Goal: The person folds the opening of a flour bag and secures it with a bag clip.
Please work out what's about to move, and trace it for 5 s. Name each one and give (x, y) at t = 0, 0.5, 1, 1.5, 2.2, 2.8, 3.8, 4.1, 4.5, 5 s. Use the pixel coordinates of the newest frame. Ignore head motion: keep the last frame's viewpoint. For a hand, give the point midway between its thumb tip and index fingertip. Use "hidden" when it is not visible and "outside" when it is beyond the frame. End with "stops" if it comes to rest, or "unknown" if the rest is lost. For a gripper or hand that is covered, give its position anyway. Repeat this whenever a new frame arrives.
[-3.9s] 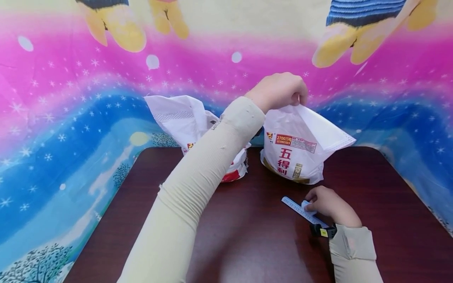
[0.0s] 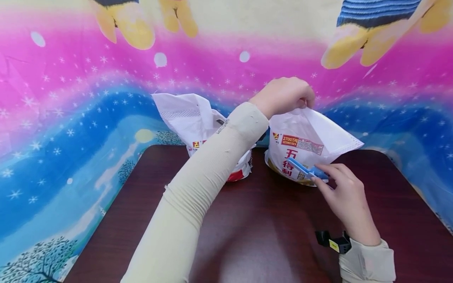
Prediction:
blue bag clip: (311, 172) (317, 167) (323, 164) (323, 162) (329, 158) (343, 150) (359, 134) (358, 130) stops
right hand: (318, 174) (323, 170) (332, 167) (333, 165) (339, 160) (353, 147) (373, 132) (373, 130) (374, 128) (375, 125)

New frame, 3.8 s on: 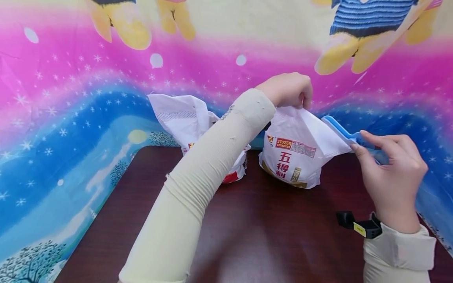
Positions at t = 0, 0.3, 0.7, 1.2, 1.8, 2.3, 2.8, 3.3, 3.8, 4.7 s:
blue bag clip: (350, 138) (350, 134) (349, 132) (350, 132) (342, 130) (332, 128) (329, 129) (327, 128) (324, 128) (322, 129)
right hand: (364, 136) (364, 134) (365, 132) (365, 130) (354, 128) (344, 127) (339, 126) (336, 127) (332, 127) (328, 129)

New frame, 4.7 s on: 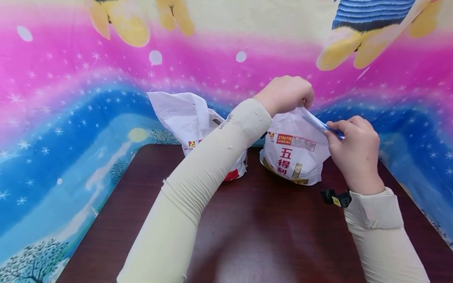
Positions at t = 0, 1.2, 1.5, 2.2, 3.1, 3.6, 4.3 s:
blue bag clip: (325, 126) (327, 127) (328, 127) (328, 128) (332, 129) (334, 132) (336, 135)
left hand: (309, 107) (310, 110) (309, 111) (302, 106) (272, 118) (250, 127) (214, 146)
right hand: (330, 126) (332, 127) (332, 127) (333, 127) (335, 129) (344, 128) (368, 132)

